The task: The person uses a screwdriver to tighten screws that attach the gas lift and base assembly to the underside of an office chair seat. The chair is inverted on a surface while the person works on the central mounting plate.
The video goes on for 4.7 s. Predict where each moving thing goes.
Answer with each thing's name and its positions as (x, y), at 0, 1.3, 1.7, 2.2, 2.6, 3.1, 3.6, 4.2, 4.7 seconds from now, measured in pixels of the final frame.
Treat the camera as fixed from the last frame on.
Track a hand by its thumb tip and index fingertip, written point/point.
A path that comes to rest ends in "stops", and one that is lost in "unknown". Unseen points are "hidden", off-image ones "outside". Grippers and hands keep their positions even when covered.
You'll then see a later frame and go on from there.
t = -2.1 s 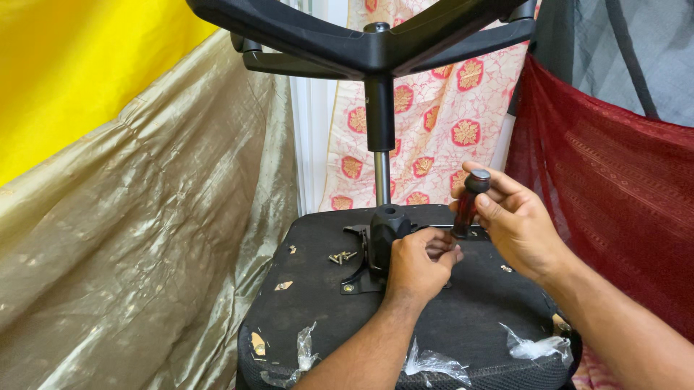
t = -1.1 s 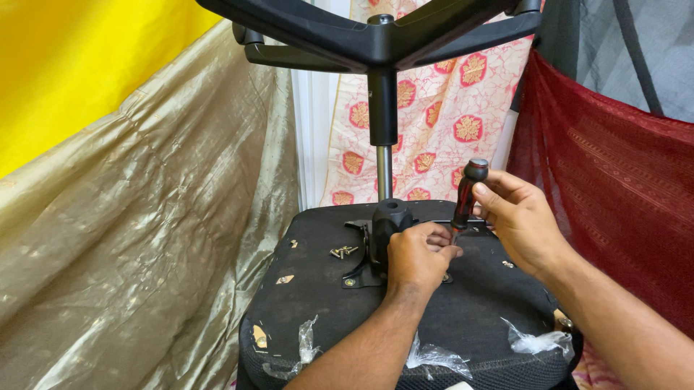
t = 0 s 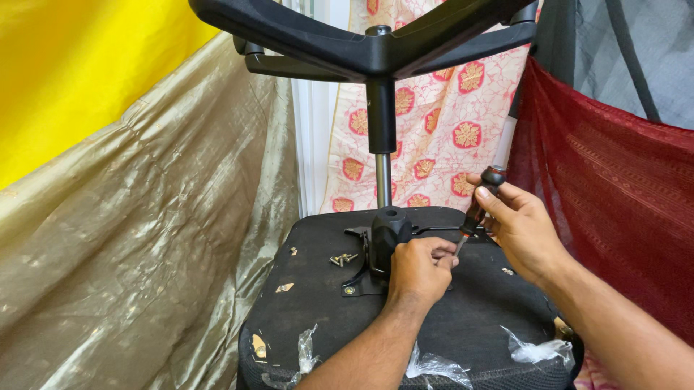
black and red screwdriver: (476, 211) (454, 211) (466, 214) (461, 211) (457, 215) (467, 212) (468, 213) (473, 213) (468, 217)
left hand: (452, 256)/(454, 247) (463, 236)/(447, 226) (472, 243)/(450, 238) (456, 233)/(451, 223) (471, 241)/(448, 230) (468, 241)/(455, 221) (461, 241)/(456, 225) (469, 244)/(456, 226) (466, 242)/(462, 225)
right hand: (481, 193)/(468, 180) (480, 191)/(453, 195) (463, 207)/(454, 186) (477, 196)/(456, 189) (474, 200)/(464, 184) (479, 191)/(473, 159) (487, 186)/(476, 163) (487, 184)/(479, 166) (498, 180)/(474, 173)

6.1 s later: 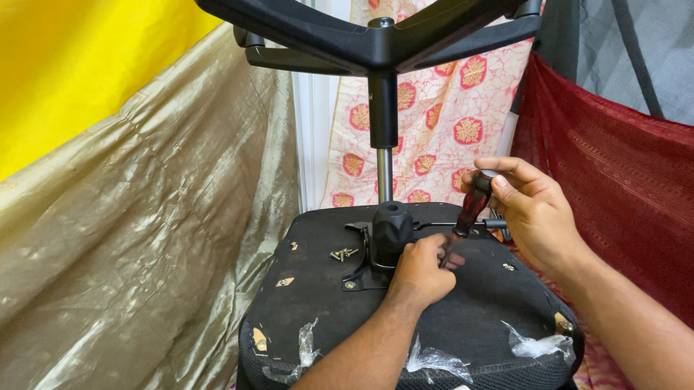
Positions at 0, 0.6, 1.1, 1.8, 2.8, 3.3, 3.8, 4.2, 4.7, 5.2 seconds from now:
left hand: (443, 266)/(458, 247) (443, 266)/(463, 251) (446, 253)/(458, 243) (449, 250)/(460, 242) (459, 249)/(455, 241) (458, 249)/(458, 238) (456, 250)/(457, 240) (460, 254)/(452, 243) (453, 259)/(455, 245) (456, 260)/(456, 246)
right hand: (496, 178)/(480, 165) (496, 174)/(482, 160) (502, 170)/(493, 155) (480, 184)/(482, 159) (476, 188)/(476, 160) (479, 188)/(474, 154) (472, 191)/(473, 150) (465, 199)/(472, 154) (479, 192)/(476, 151) (476, 189)/(478, 151)

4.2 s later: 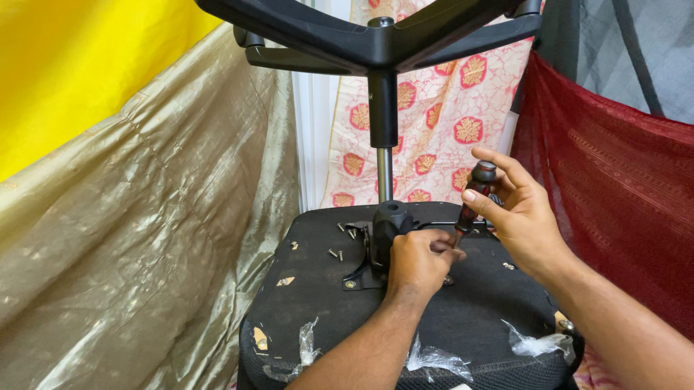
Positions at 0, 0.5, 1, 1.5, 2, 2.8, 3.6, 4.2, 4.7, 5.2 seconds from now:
left hand: (460, 253)/(452, 242) (453, 259)/(456, 245) (456, 259)/(456, 245) (462, 262)/(453, 246) (458, 258)/(456, 251) (456, 261)/(453, 251) (456, 256)/(457, 247) (459, 260)/(460, 249) (458, 262)/(459, 256) (452, 267)/(461, 255)
right hand: (465, 198)/(473, 153) (479, 191)/(476, 150) (477, 188)/(479, 150) (476, 189)/(481, 153) (496, 181)/(480, 166) (480, 187)/(474, 171) (489, 183)/(477, 170) (479, 188)/(473, 169) (482, 188)/(471, 162) (482, 189)/(469, 169)

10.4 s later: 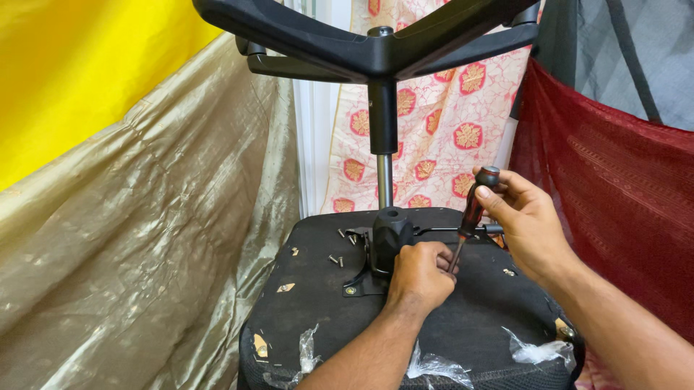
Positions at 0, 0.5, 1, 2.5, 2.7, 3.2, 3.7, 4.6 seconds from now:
right hand: (480, 191)/(475, 178) (481, 190)/(472, 175) (488, 187)/(475, 170) (485, 191)/(482, 165) (478, 195)/(479, 166) (484, 191)/(483, 159) (489, 189)/(488, 158) (474, 198)/(480, 166)

